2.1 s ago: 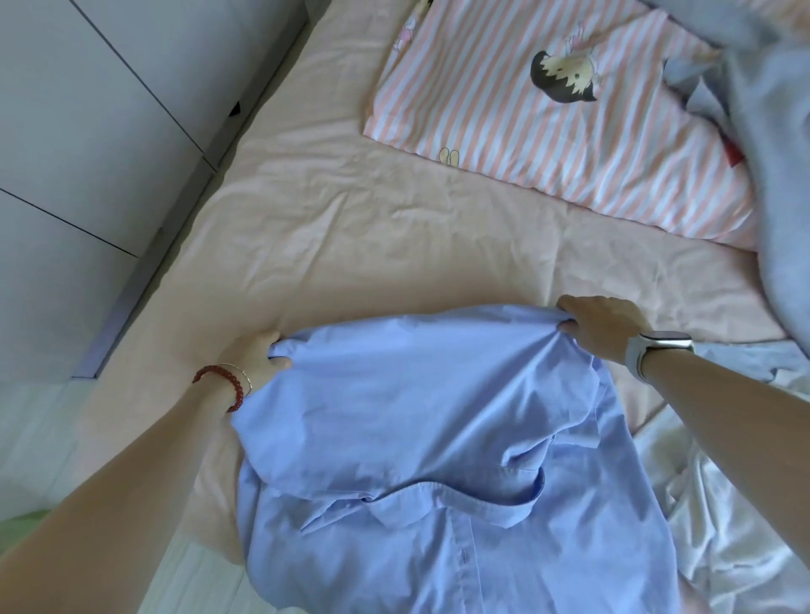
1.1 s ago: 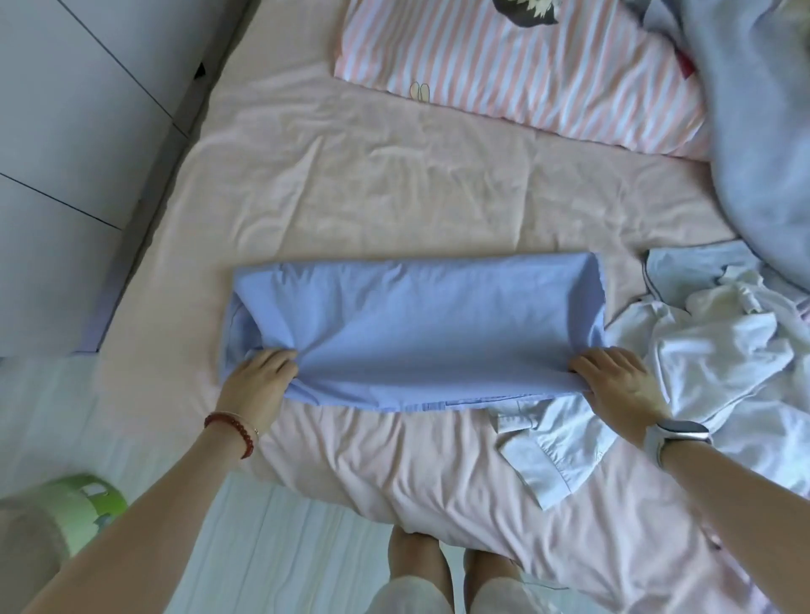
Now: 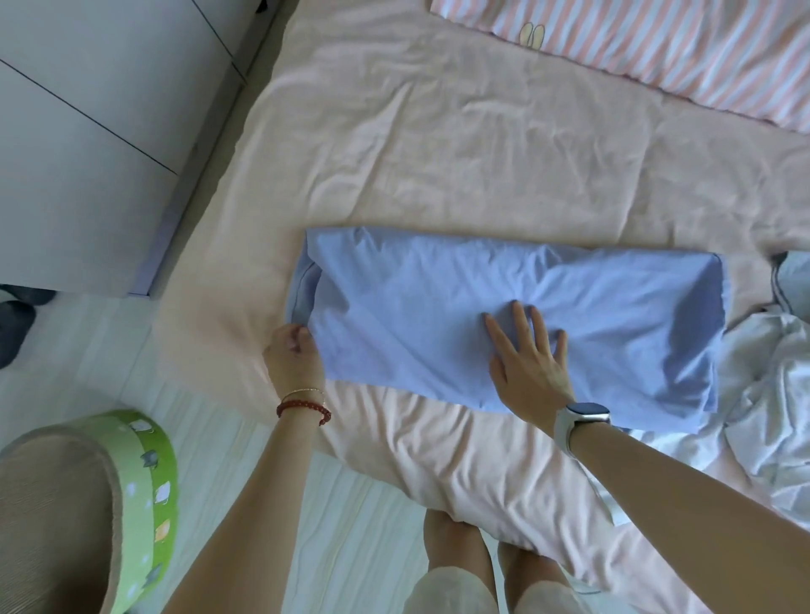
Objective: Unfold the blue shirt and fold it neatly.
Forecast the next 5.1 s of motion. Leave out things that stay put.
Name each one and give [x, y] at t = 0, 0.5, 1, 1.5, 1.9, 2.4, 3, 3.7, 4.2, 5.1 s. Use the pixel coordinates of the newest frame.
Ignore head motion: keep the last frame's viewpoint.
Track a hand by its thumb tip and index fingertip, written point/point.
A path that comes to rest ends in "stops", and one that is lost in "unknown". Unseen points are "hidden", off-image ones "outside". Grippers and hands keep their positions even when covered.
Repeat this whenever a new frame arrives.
blue button-up shirt: [500, 323] [492, 316] [496, 306] [452, 326] [477, 307] [488, 321] [544, 326] [452, 299] [407, 313] [388, 309]
left hand: [301, 334]/[311, 330] [311, 325]/[314, 330] [315, 335]/[315, 340] [317, 329]/[315, 356] [367, 326]/[348, 295] [599, 392]/[596, 347] [630, 391]/[630, 346] [329, 284]/[366, 300] [360, 306]/[359, 324] [303, 256]/[298, 281]
right hand: [497, 358]/[491, 328] [478, 318]/[471, 279] [380, 311]/[362, 292] [343, 251]/[332, 227] [497, 274]/[491, 244] [666, 292]/[681, 257] [677, 341]/[693, 345] [383, 318]/[368, 280] [490, 318]/[495, 275] [444, 293]/[441, 258]

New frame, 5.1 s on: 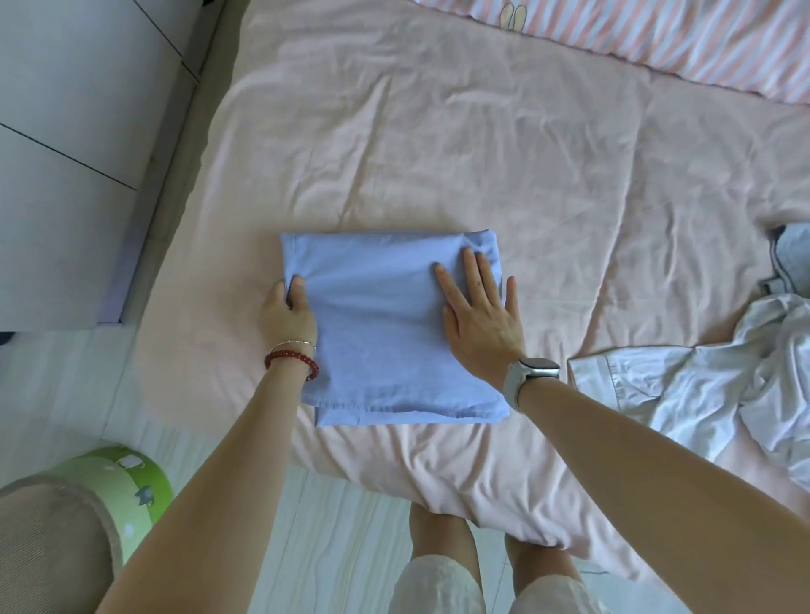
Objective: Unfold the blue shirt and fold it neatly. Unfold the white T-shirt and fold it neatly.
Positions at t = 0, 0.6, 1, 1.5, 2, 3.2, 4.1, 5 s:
blue button-up shirt: [395, 327] [397, 328] [402, 328] [501, 224] [523, 203] [531, 200] stops
white long-sleeved T-shirt: [753, 386] [753, 386] [753, 386] [753, 386] [753, 386] [704, 353] outside [739, 317]
left hand: [294, 277]/[292, 306] [327, 316]/[296, 317] [323, 307]/[313, 303] [431, 166]/[420, 140] [476, 253]/[473, 208] outside unknown
right hand: [451, 303]/[442, 264] [501, 429]/[494, 417] [487, 305]/[491, 294] [593, 216]/[597, 218] [548, 354]/[546, 296] outside unknown

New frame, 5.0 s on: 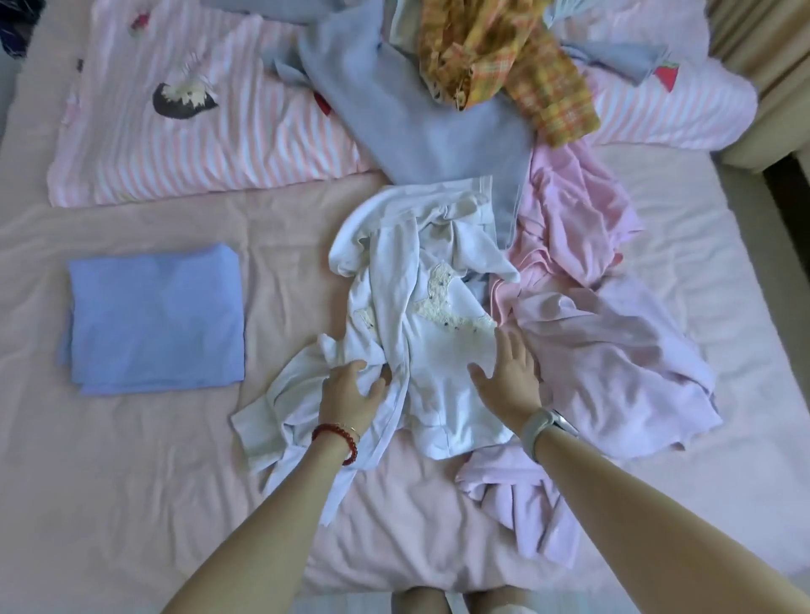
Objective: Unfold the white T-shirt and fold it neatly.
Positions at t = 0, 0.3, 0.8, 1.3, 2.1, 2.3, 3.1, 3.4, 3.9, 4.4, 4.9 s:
white long-sleeved T-shirt: [411, 323] [402, 330] [387, 357] [389, 339] [530, 264] outside hidden outside [791, 470] hidden [390, 386]
left hand: [379, 379]/[364, 364] [416, 374]/[399, 369] [274, 351]/[275, 378] [403, 395]/[403, 376] [768, 37]/outside unknown
right hand: [472, 363]/[497, 327] [483, 377]/[473, 363] [506, 375]/[500, 376] [468, 404]/[481, 374] outside unknown

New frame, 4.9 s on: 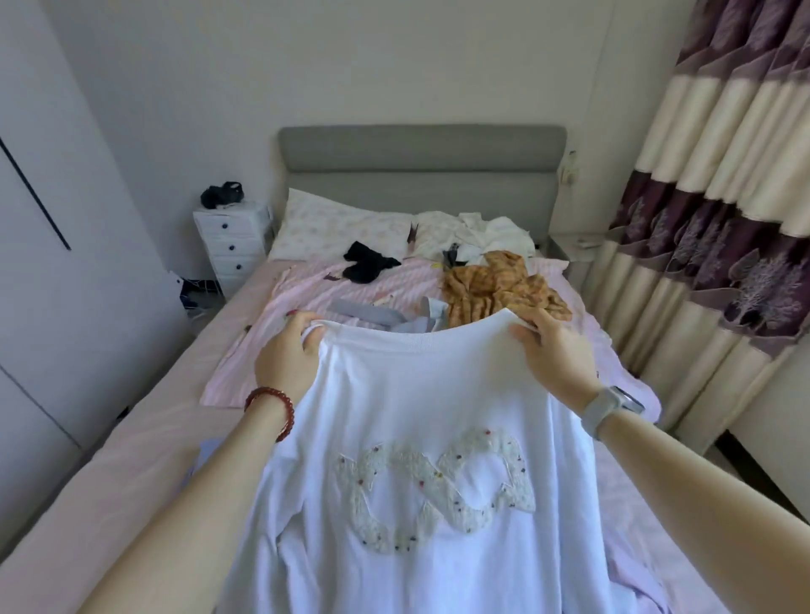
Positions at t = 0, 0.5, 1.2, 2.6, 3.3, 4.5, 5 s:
white long-sleeved T-shirt: [430, 506] [415, 560] [415, 546] [497, 518] [421, 554] [403, 565] [416, 551]
left hand: [316, 324]/[314, 312] [409, 506]/[403, 478] [496, 502]/[485, 485] [554, 438]/[536, 446] [377, 517]/[386, 542] [386, 547]/[376, 532] [448, 462]/[441, 471]
right hand: [520, 323]/[519, 312] [526, 531]/[537, 515] [583, 479]/[579, 472] [702, 536]/[702, 539] [452, 584]/[443, 563] [499, 554]/[505, 541] [492, 502]/[498, 505]

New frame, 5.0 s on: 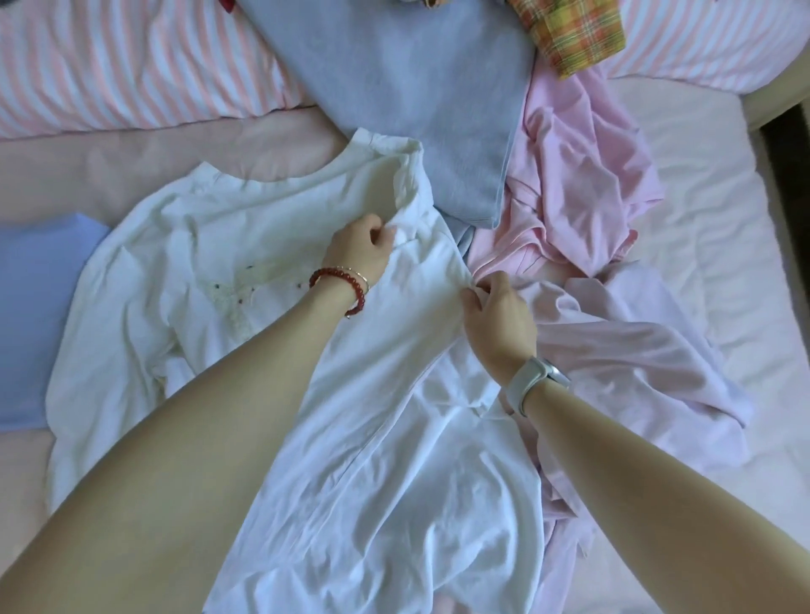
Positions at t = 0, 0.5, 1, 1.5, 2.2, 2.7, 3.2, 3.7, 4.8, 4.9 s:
white long-sleeved T-shirt: [342, 380] [329, 381] [319, 390] [337, 434] [340, 452] [329, 426] [200, 492] [237, 478] [342, 417] [346, 412]
left hand: [390, 222]/[377, 241] [367, 260]/[339, 235] [377, 508]/[369, 447] [401, 576]/[377, 514] outside [104, 579]/[97, 579] outside [77, 471]/[115, 399] [233, 280]/[246, 279] [239, 276]/[248, 278]
right hand: [474, 285]/[483, 286] [431, 345]/[418, 307] [513, 516]/[519, 474] [568, 580]/[572, 608] outside/[405, 559] [199, 581]/[187, 527] [23, 574]/[40, 570] [94, 601]/[99, 602] [480, 468]/[475, 467] [498, 458]/[497, 464]

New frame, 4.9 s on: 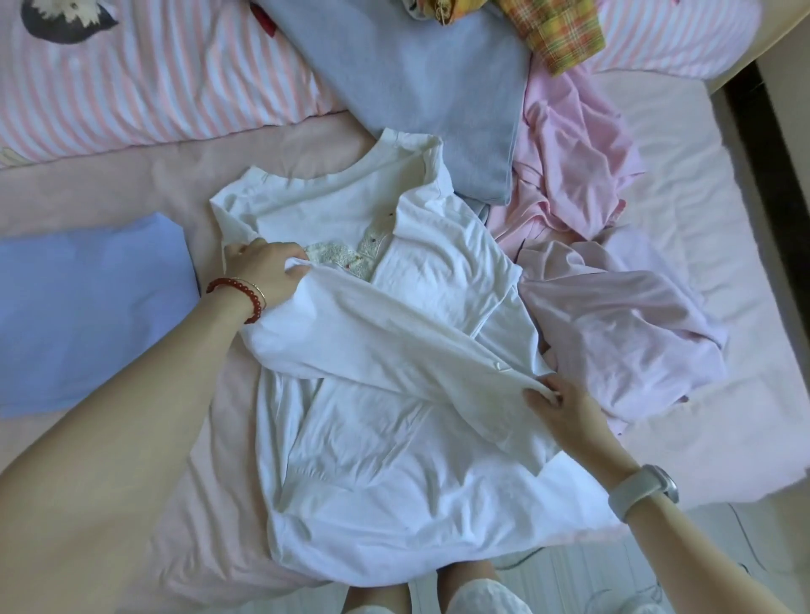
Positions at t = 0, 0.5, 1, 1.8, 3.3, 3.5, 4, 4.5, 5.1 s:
white long-sleeved T-shirt: [399, 361] [404, 352] [388, 347] [396, 362] [392, 356] [382, 338] [373, 311] [374, 332] [412, 433]
left hand: [301, 256]/[305, 259] [287, 370]/[250, 348] [240, 446]/[252, 456] [287, 594]/[291, 594] [293, 276]/[281, 267] [254, 226]/[232, 196] [233, 161]/[227, 184] [210, 202]/[216, 203] [285, 503]/[308, 486]
right hand: [526, 387]/[527, 391] [493, 389]/[483, 358] [443, 396]/[436, 361] [453, 506]/[432, 459] [433, 247]/[424, 227] [430, 167]/[426, 148] [395, 118]/[403, 117] [417, 140]/[428, 140] [512, 405]/[511, 405]

